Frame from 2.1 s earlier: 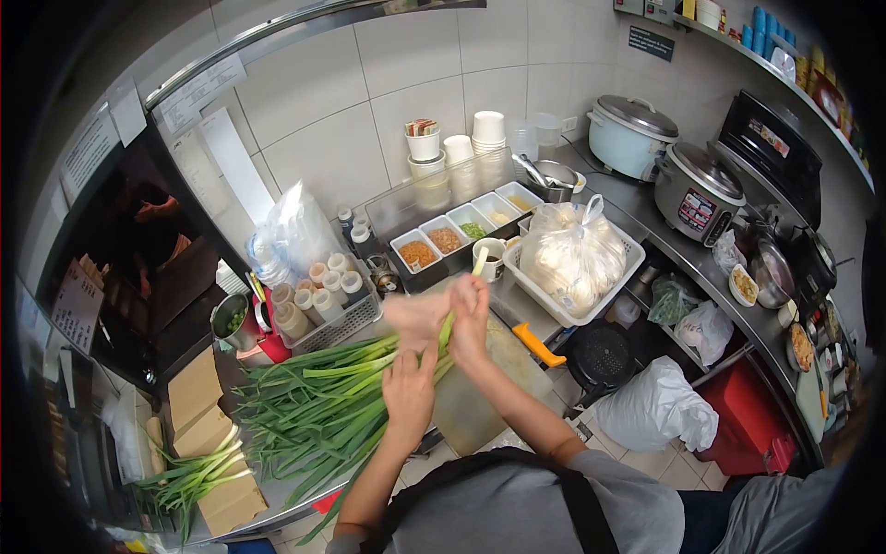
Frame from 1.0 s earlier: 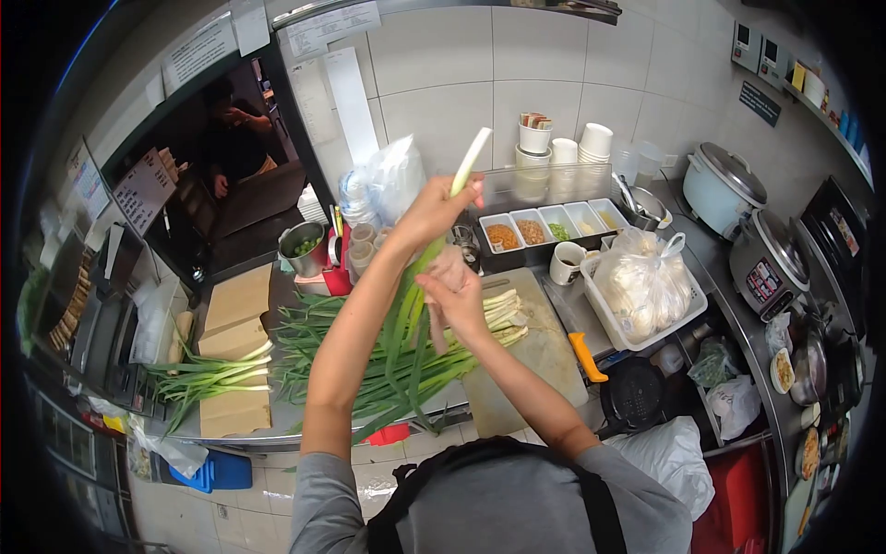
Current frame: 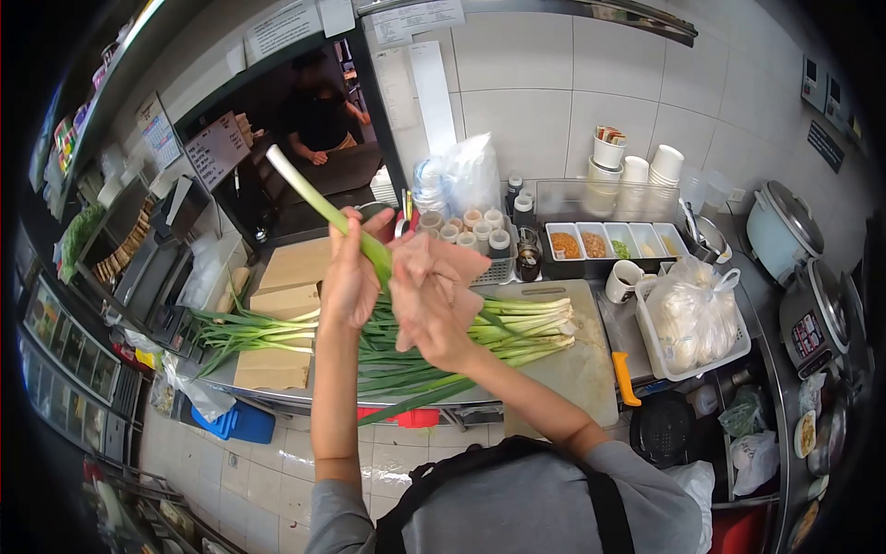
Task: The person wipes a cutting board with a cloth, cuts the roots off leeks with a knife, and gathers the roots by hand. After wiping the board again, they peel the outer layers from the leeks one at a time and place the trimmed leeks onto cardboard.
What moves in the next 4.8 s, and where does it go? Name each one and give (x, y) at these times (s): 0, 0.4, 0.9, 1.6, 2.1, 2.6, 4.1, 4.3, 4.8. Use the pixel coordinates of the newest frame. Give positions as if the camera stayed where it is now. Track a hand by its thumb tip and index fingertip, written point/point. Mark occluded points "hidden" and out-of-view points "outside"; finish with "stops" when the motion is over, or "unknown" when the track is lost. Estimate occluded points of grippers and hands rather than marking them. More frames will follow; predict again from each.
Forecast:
pink cloth: (440, 277) (435, 291) (358, 337) (385, 383) (486, 386) (484, 380) (543, 349) (555, 352) (526, 344)
thick leek: (371, 249) (401, 257) (280, 298) (108, 294) (261, 324) hidden hidden hidden hidden
slender leek: hidden hidden hidden hidden hidden hidden (455, 259) (466, 293) (516, 348)
left hand: (346, 219)/(354, 213) (399, 229)/(410, 217) (220, 243)/(230, 225) (81, 259)/(82, 244) (286, 316)/(292, 307) (471, 359)/(478, 357) (484, 285)/(482, 277) (477, 297)/(476, 291) (523, 349)/(524, 337)
right hand: (413, 325)/(411, 285) (404, 288)/(427, 219) (319, 353)/(307, 314) (378, 393)/(375, 378) (522, 378)/(506, 359) (542, 373)/(514, 353) (557, 329)/(547, 326) (515, 355)/(520, 340) (536, 346)/(533, 333)

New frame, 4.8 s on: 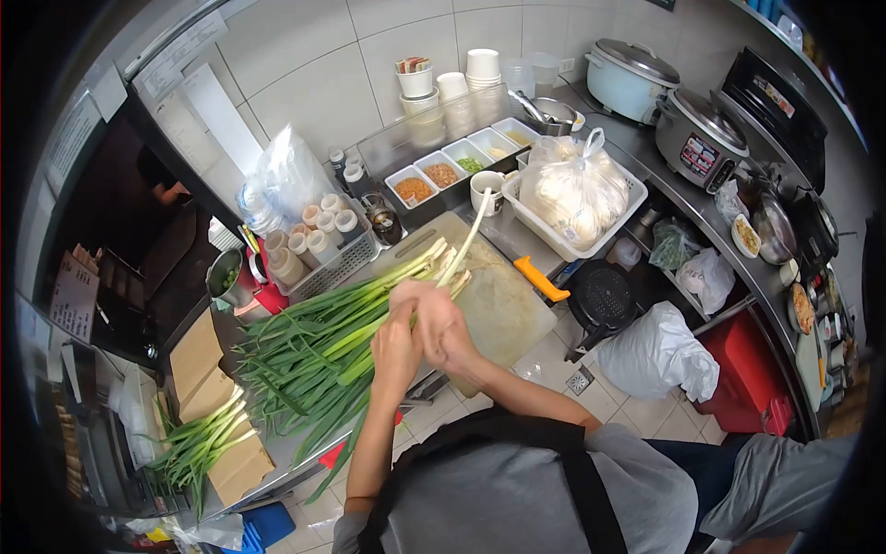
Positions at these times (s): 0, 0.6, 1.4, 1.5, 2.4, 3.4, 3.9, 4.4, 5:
pink cloth: (422, 307) (460, 241) (454, 337) (414, 350) (448, 356) (427, 306) (520, 260) (440, 304) (531, 263)
slender leek: (415, 319) (356, 405) hidden hidden hidden hidden hidden hidden hidden
long leek: hidden hidden hidden hidden (364, 318) (424, 329) (363, 353) (419, 333) (186, 439)
left hand: (421, 316)/(415, 304) (358, 411)/(357, 402) (284, 367)/(261, 337) (404, 376)/(393, 333) (369, 326)/(366, 317) (430, 320)/(432, 306) (371, 356)/(369, 348) (435, 333)/(433, 319) (192, 446)/(187, 433)
right hand: (433, 304)/(422, 294) (441, 239)/(446, 221) (474, 334)/(474, 330) (474, 336)/(456, 335) (430, 323)/(413, 306) (454, 286)/(436, 287) (553, 232)/(524, 236) (472, 262)/(456, 273) (576, 240)/(539, 228)

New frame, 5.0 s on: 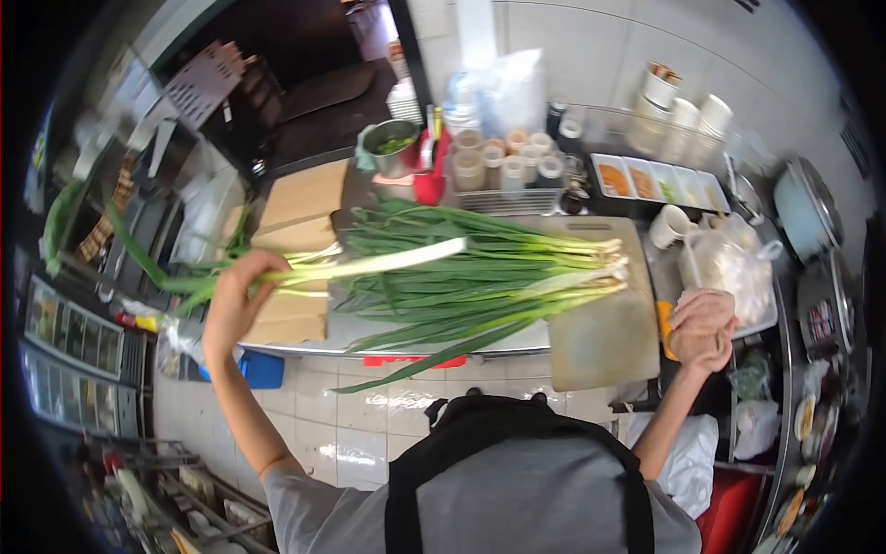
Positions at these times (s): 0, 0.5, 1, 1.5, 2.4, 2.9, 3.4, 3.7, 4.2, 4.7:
pink cloth: (700, 321) (647, 327) (603, 348) (621, 340) (614, 353) (614, 353) (614, 353) (614, 353) (615, 338) (626, 341)
orange-handled knife: (664, 306) (664, 306) (664, 306) (664, 306) (685, 363) (642, 365) (661, 376) (649, 307) stops
long leek: (277, 276) (265, 263) hidden hidden hidden hidden hidden hidden hidden hidden
leek with dark green leaf: hidden hidden hidden (482, 313) (572, 322) (572, 320) (543, 317) (524, 314) (545, 324) (574, 342)
left hand: (279, 286)/(283, 270) (267, 257)/(270, 239) (573, 344)/(570, 329) (497, 297)/(494, 286) (583, 323)/(584, 313) (595, 319)/(600, 311) (575, 315)/(574, 305) (549, 312)/(549, 301) (572, 326)/(580, 311) (592, 347)/(603, 336)
right hand: (733, 326)/(715, 296) (680, 334)/(661, 310) (645, 338)/(617, 317) (609, 336)/(606, 332) (676, 380)/(693, 360) (645, 395)/(650, 367) (664, 396)/(673, 370) (651, 326)/(659, 311) (628, 346)/(622, 333) (644, 334)/(644, 322)

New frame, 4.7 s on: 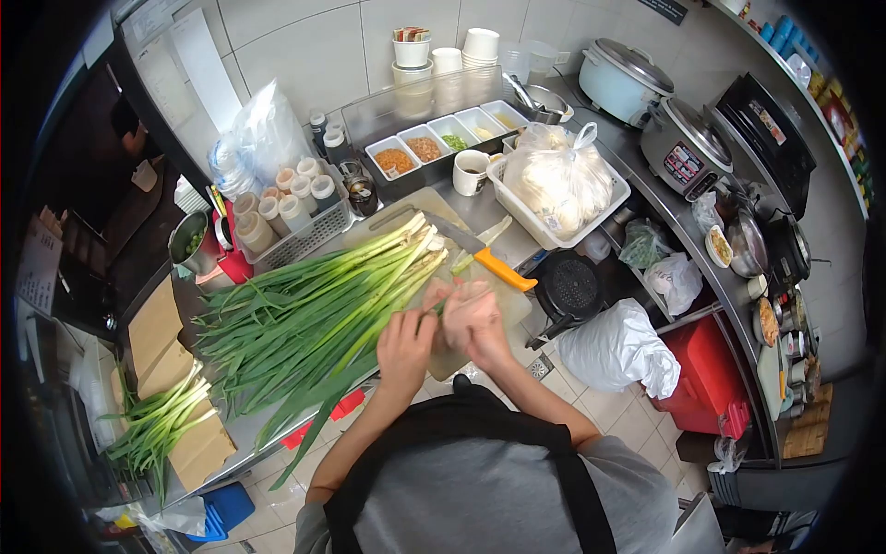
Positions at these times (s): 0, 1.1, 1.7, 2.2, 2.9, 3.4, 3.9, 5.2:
pink cloth: (461, 307) (468, 304) (447, 291) (434, 333) (425, 320) (439, 317) (444, 315) (476, 283)
leek with dark green leaf: (407, 339) (427, 344) (437, 281) (112, 403) hidden hidden hidden hidden
leafy leek: hidden hidden hidden hidden hidden hidden (348, 330) (352, 297)
left hand: (427, 334)/(430, 319) (453, 319)/(453, 314) (441, 252)/(440, 248) (86, 402)/(78, 375) (229, 346)/(201, 313) (420, 316)/(412, 300) (364, 318)/(351, 300) (350, 295)/(346, 283)
right hand: (474, 291)/(470, 279) (480, 282)/(454, 273) (442, 296)/(434, 265) (448, 326)/(426, 310) (438, 313)/(425, 285) (456, 296)/(457, 277) (481, 285)/(490, 262) (505, 276)/(464, 268)

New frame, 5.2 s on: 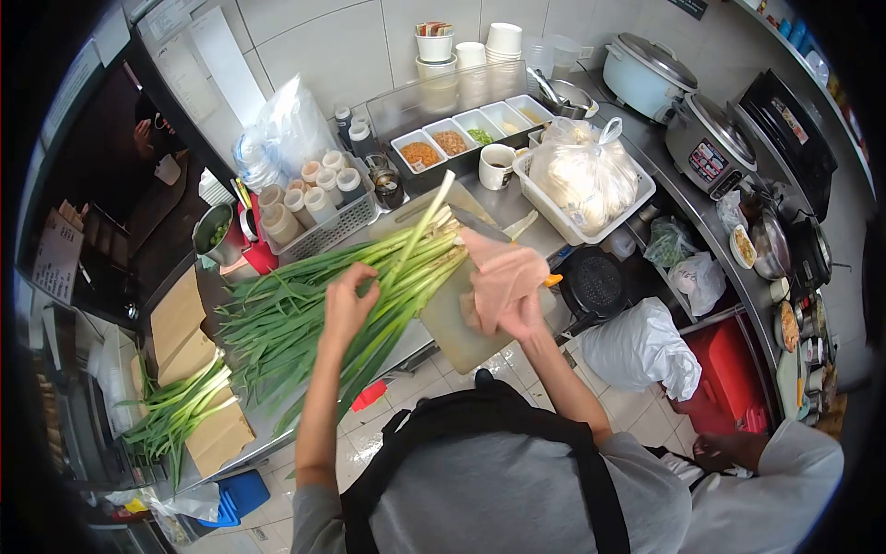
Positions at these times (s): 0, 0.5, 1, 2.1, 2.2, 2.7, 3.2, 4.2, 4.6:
pink cloth: (501, 277) (469, 304) (472, 302) (483, 289) (497, 277) (500, 275) (465, 311) (480, 287) (471, 310)
leafy leek: (377, 288) (430, 309) (432, 323) (418, 340) (412, 348) (373, 340) (420, 327) (374, 340) (422, 331)
left hand: (375, 286)/(372, 275) (438, 308)/(431, 293) (436, 316)/(430, 302) (425, 334)/(423, 324) (414, 344)/(412, 333) (370, 336)/(366, 326) (426, 337)/(433, 322) (397, 329)/(395, 326) (450, 309)/(448, 308)
right hand: (531, 270)/(489, 261) (457, 293)/(448, 289) (466, 294)/(458, 292) (483, 266)/(474, 268) (499, 253)/(489, 256) (526, 248)/(499, 243) (453, 292)/(443, 285) (509, 258)/(485, 252) (462, 294)/(448, 296)

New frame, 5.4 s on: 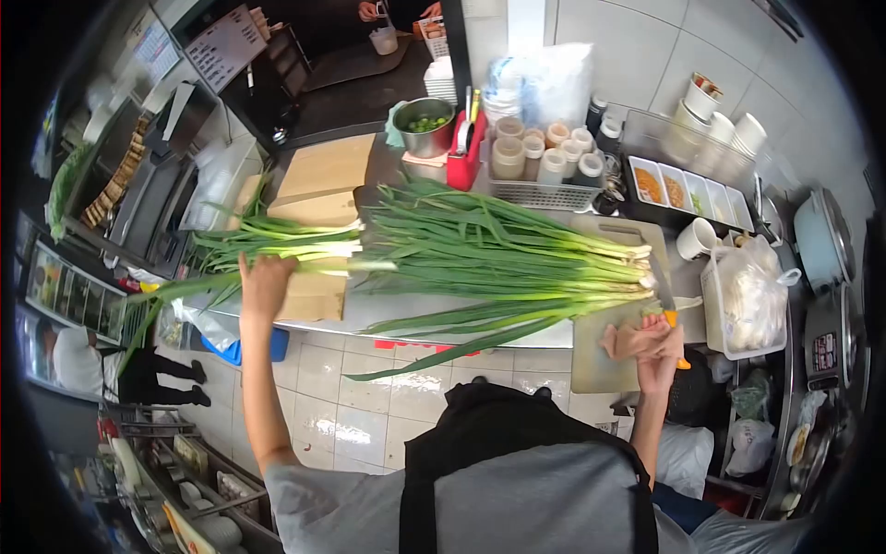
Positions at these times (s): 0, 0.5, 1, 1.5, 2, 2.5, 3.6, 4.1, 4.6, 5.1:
pink cloth: (637, 339) (630, 343) (629, 353) stops
leafy leek: (256, 276) (284, 242) hidden hidden hidden hidden hidden hidden hidden hidden
white-stemmed leek: hidden hidden hidden (555, 291) (561, 284) (567, 290) (547, 287) (571, 298) stops
left hand: (287, 272)/(294, 266) (307, 235)/(306, 209) (604, 350)/(605, 341) (577, 303)/(574, 292) (573, 290)/(573, 281) (581, 299)/(580, 282) (550, 296)/(554, 284) (571, 305)/(576, 296) stops
right hand: (677, 332)/(661, 314) (645, 342)/(634, 325) (653, 351)/(641, 331) (641, 353)/(640, 343) (639, 329)/(641, 325) (631, 304)/(635, 297) (673, 306)/(675, 302) (664, 303)/(660, 301) stops

